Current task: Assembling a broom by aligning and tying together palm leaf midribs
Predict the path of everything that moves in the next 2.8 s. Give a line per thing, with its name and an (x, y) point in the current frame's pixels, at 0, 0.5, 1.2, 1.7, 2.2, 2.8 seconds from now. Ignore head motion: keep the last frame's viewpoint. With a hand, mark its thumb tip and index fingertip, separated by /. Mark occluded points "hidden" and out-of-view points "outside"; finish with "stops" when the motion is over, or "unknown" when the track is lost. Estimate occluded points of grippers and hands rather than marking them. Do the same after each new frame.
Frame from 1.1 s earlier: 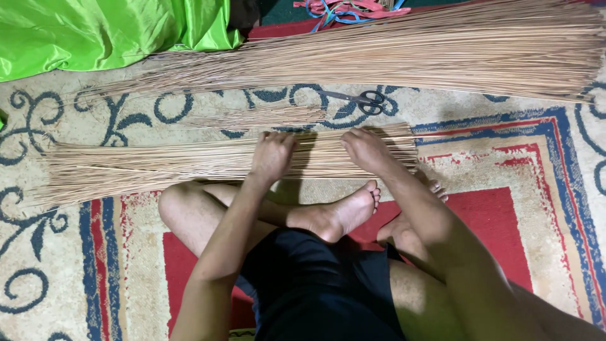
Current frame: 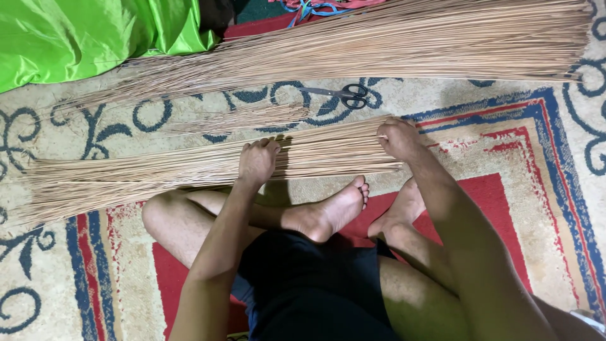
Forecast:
thin palm leaf midrib: hidden (274, 140) (275, 134) (282, 129) (282, 130) (306, 142)
left hand: (278, 150)/(276, 151) (271, 143)/(271, 142) (269, 137)/(270, 137) (274, 134)/(275, 137) (272, 137)/(274, 140) (293, 149)/(300, 144)
right hand: (381, 139)/(378, 137) (389, 118)/(391, 108) (391, 96)/(400, 83) (407, 97)/(421, 83) (406, 92)/(422, 82) (319, 146)/(319, 146)

